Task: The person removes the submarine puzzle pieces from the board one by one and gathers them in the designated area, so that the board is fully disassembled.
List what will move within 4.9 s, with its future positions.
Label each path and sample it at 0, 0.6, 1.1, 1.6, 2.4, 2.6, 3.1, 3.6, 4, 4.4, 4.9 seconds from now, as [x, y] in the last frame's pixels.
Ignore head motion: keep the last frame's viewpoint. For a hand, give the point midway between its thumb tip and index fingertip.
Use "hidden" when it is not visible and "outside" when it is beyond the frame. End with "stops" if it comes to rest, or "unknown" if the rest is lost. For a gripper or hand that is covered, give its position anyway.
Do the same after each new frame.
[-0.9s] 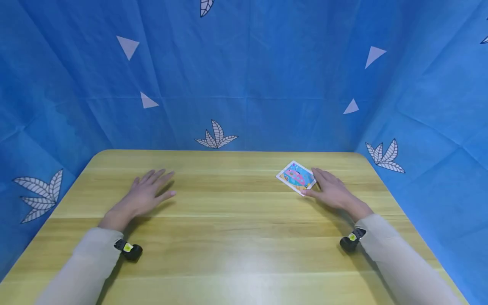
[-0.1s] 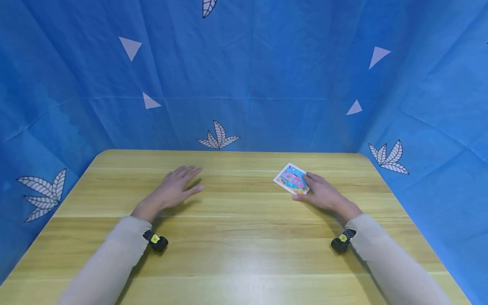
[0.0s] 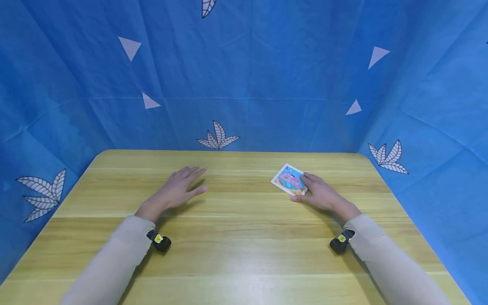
submarine puzzle board: [291, 181] [280, 188] [276, 194] [272, 200] [264, 203] [262, 203] [252, 207] [247, 210] [247, 211] stops
right hand: [298, 185] [288, 191] unknown

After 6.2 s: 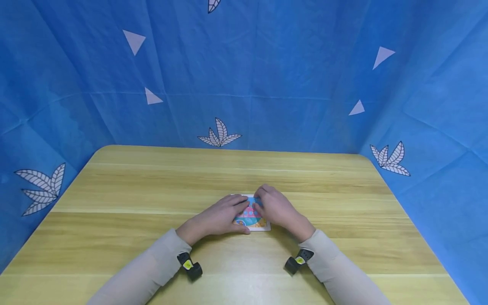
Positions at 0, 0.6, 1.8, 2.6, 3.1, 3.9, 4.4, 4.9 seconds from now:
light blue corner puzzle piece: hidden [260, 201] [262, 201] [265, 199] [278, 196] [297, 192] [309, 194] [310, 199]
right hand: [256, 200] [257, 199] [260, 198] [265, 190] [279, 187] [295, 184] [307, 186] [306, 191]

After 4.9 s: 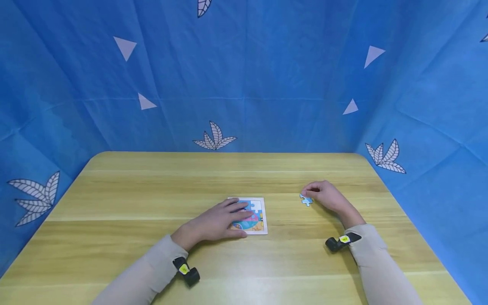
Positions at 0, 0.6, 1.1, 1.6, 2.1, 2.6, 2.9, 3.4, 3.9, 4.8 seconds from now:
right hand: [303, 192] [304, 191] [304, 187] [285, 188] [268, 191] [255, 199] [254, 202] stops

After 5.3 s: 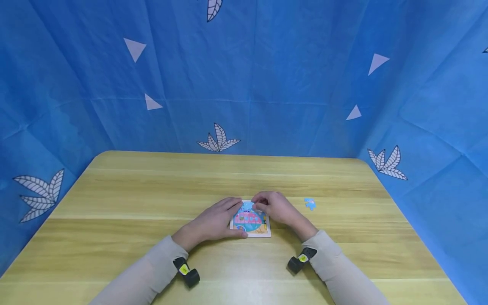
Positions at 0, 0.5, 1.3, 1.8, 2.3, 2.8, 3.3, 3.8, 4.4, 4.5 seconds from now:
blue edge puzzle piece with dark mark: [248, 206] [249, 206] [249, 208] [249, 207] [249, 207] [251, 202] [263, 197] [281, 193] [292, 198] [294, 199]
right hand: [254, 204] [255, 203] [256, 205] [256, 204] [255, 205] [258, 199] [268, 192] [284, 188] [296, 193] [297, 194]

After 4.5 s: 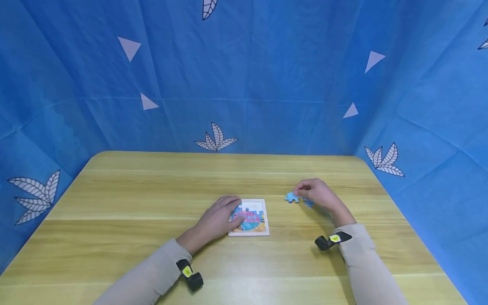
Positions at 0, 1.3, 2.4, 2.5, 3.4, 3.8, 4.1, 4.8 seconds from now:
right hand: [295, 192] [296, 195] [269, 193] [264, 194] [244, 205] stops

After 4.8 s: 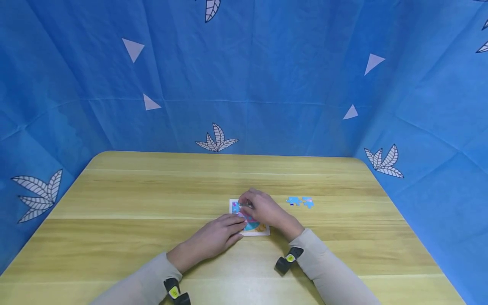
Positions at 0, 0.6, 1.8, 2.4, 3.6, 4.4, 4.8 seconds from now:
blue and purple corner puzzle piece: [237, 207] [236, 207] [236, 206] [240, 204] [271, 193] [280, 199] [280, 201]
right hand: [241, 205] [239, 206] [242, 206] [244, 200] [274, 186] [283, 193] [282, 194]

